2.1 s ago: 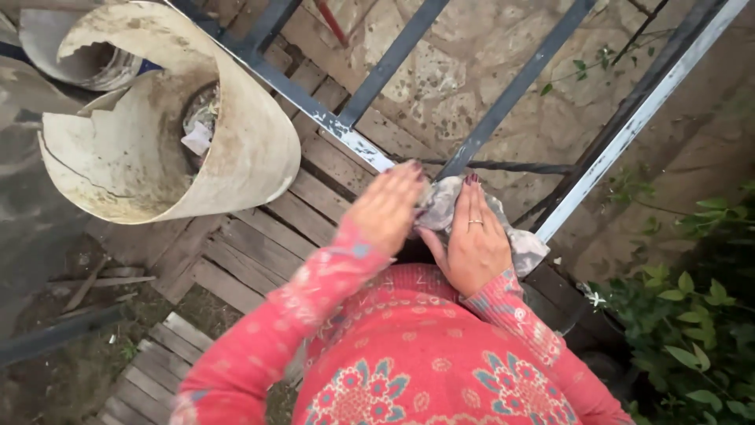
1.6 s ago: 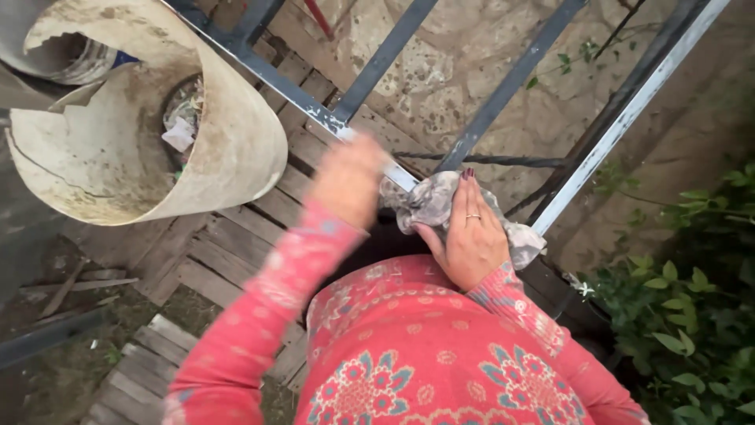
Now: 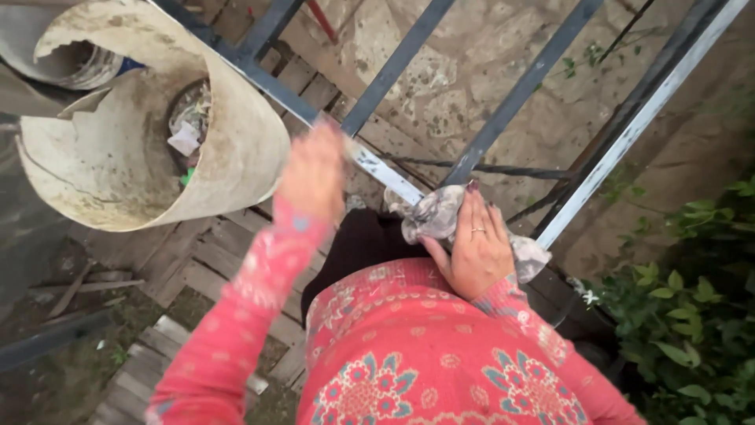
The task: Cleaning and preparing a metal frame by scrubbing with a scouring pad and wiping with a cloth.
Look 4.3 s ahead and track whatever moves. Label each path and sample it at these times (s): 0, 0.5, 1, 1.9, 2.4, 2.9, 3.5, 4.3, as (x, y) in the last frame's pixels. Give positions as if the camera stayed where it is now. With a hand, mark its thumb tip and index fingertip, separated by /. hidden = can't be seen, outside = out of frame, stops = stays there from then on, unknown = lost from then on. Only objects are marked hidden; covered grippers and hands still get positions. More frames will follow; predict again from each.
stained grey-white cloth: (472, 227) (471, 225) (475, 226) (478, 227) (467, 221) (409, 136) (442, 167) (529, 263)
black and tan scouring pad: (342, 139) (375, 155) (408, 170) (401, 174) (287, 89) (267, 32) (242, 9) (316, 97)
left hand: (348, 165)/(350, 136) (386, 193)/(392, 164) (404, 188)/(409, 169) (387, 191)/(397, 174) (285, 102)/(298, 86) (261, 59)/(273, 24) (231, 41)/(251, 4) (314, 114)/(324, 99)
right hand: (419, 236)/(464, 191) (418, 236)/(465, 192) (421, 235)/(468, 193) (425, 234)/(472, 192) (439, 254)/(468, 214) (353, 150)/(360, 113) (392, 203)/(432, 172) (450, 258)/(530, 255)

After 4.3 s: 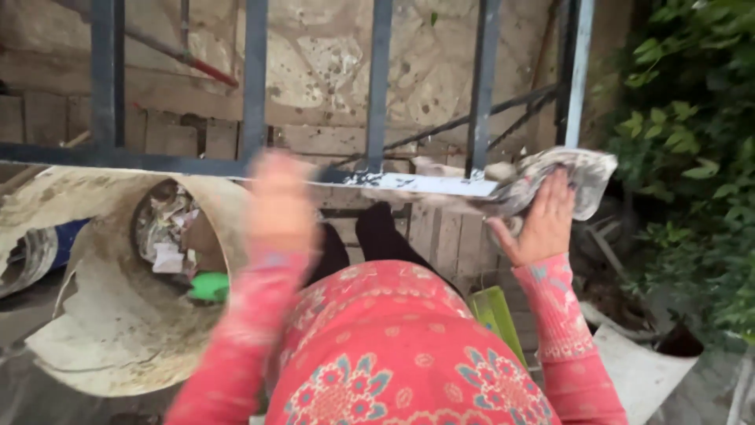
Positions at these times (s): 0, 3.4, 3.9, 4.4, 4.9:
stained grey-white cloth: (552, 183) hidden hidden (508, 147) (521, 148)
black and tan scouring pad: (295, 172) hidden outside outside outside
left hand: (303, 188)/(302, 170) outside outside outside unknown

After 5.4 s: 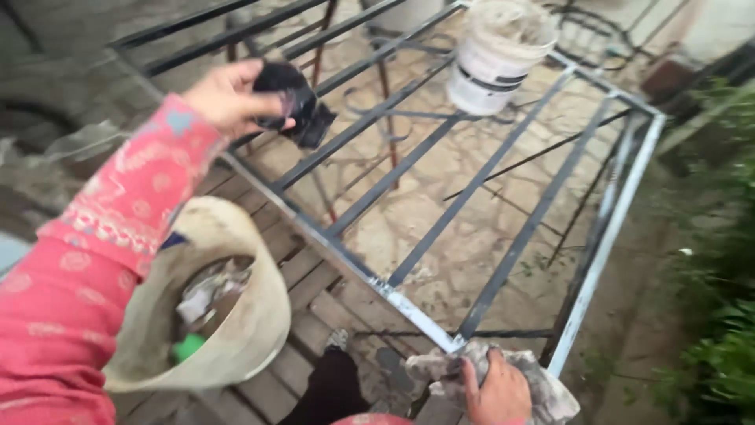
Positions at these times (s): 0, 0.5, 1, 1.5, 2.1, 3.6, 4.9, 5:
stained grey-white cloth: (495, 378) (509, 391) (499, 383) (472, 368) (468, 364) (484, 363) (499, 383) (501, 385)
black and tan scouring pad: (293, 104) (283, 232) (340, 268) (325, 262) (312, 248) (332, 268) (390, 325) (345, 283)
left hand: (288, 109)/(293, 77) (271, 220)/(261, 211) (360, 303)/(348, 265) (329, 286)/(341, 274) (317, 268)/(323, 255) (341, 292)/(342, 270) (401, 350)/(400, 330) (345, 286)/(341, 274)
right hand: (464, 363)/(492, 349) (472, 373)/(499, 357) (449, 373)/(479, 360) (432, 359)/(461, 350) (436, 353)/(458, 348) (422, 350)/(454, 338) (429, 368)/(459, 351) (431, 367)/(462, 351)

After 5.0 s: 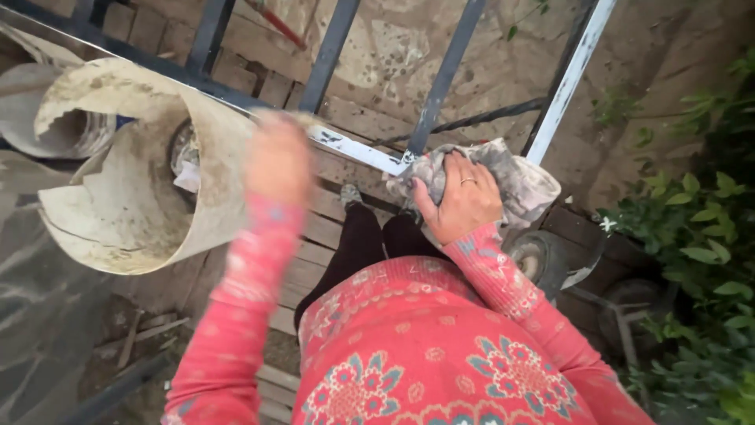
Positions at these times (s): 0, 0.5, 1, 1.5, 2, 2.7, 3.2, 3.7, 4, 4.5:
stained grey-white cloth: (481, 181) (482, 180) (484, 180) (483, 178) (470, 182) (460, 182) (482, 198) (482, 198) (462, 186) (345, 190)
black and tan scouring pad: (285, 123) (359, 141) (328, 131) (276, 121) (350, 142) (309, 117) (335, 177) (466, 218) (594, 309) (597, 247)
left hand: (288, 126)/(275, 113) (377, 164)/(371, 145) (339, 148)/(332, 128) (293, 140)/(285, 119) (359, 166)/(359, 152) (328, 144)/(319, 120) (303, 149)/(326, 153) (407, 209)/(432, 162) (483, 238)/(525, 220) (219, 181)/(239, 164)
right hand: (414, 182)/(448, 155) (415, 182)/(447, 155) (416, 181)/(448, 154) (418, 182)/(450, 154) (416, 181)/(447, 157) (425, 179)/(446, 155) (398, 197)/(389, 146) (523, 217)/(511, 183) (665, 339)/(649, 282) (660, 260)/(638, 213)

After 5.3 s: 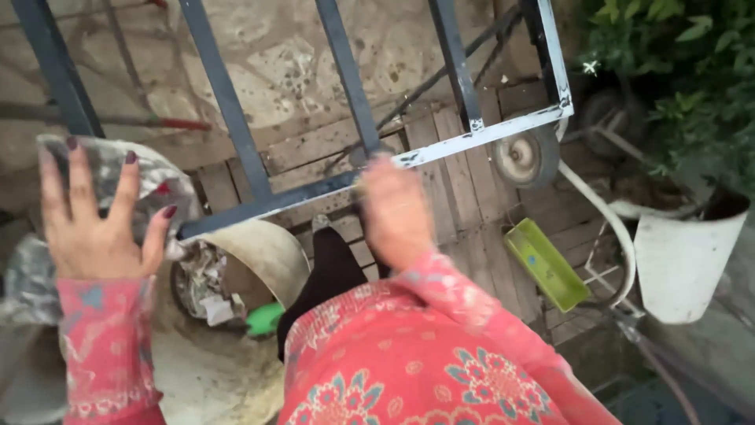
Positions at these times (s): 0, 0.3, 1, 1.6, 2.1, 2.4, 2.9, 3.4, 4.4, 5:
stained grey-white cloth: (112, 207) (115, 211) (113, 200) (112, 195) (101, 191) (102, 187) (98, 187) (101, 193) (94, 192) (85, 193)
black and tan scouring pad: (368, 187) (369, 189) (368, 188) (367, 187) (372, 169) (375, 159) (380, 157) (390, 160) (408, 164) hidden
left hand: (163, 211)/(135, 169) (143, 193)/(121, 163) (119, 169)/(59, 149) (66, 168)/(66, 191) (60, 170)/(61, 194) (61, 163)/(61, 187) (67, 164)/(64, 191) (66, 169)/(65, 194) (55, 168)/(53, 190) (40, 173)/(34, 193)
right hand: (384, 204)/(375, 174) (386, 202)/(383, 172) (406, 177)/(400, 155) (381, 189)/(377, 146) (388, 174)/(387, 150) (380, 174)/(372, 147) (377, 182)/(372, 149) (383, 166)/(385, 138) (411, 167)/(409, 145) (434, 165)/(436, 137)

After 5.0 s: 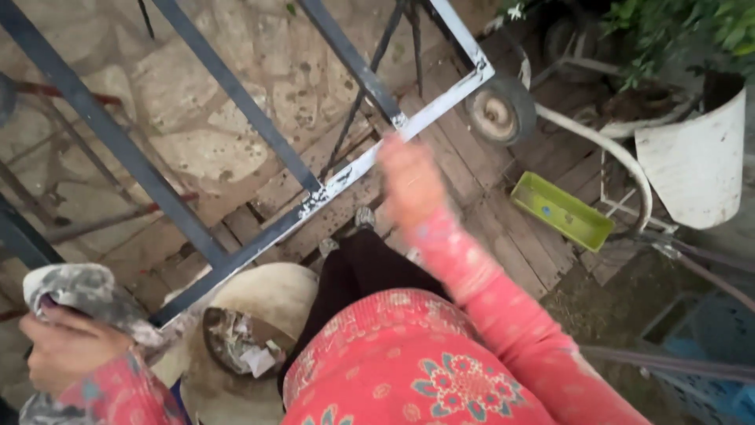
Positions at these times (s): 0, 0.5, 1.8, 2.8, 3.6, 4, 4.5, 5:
stained grey-white cloth: (88, 309) (86, 320) (89, 304) (104, 297) (104, 300) (99, 302) stops
black and tan scouring pad: hidden hidden (385, 149) (350, 171) (375, 155) (328, 186) (322, 192) (336, 175)
left hand: (47, 305)/(51, 322) (42, 319)/(55, 343) (54, 310)/(60, 326) (69, 284)/(75, 305) (71, 286)/(71, 301) (66, 289)/(68, 305) (60, 291)/(67, 310) (61, 292)/(64, 311)
right hand: (398, 170)/(388, 144) (453, 131)/(452, 100) (390, 169)/(388, 143) (357, 195)/(335, 175) (373, 179)/(362, 157) (336, 207)/(324, 188) (351, 216)/(325, 183) (348, 201)/(328, 181)

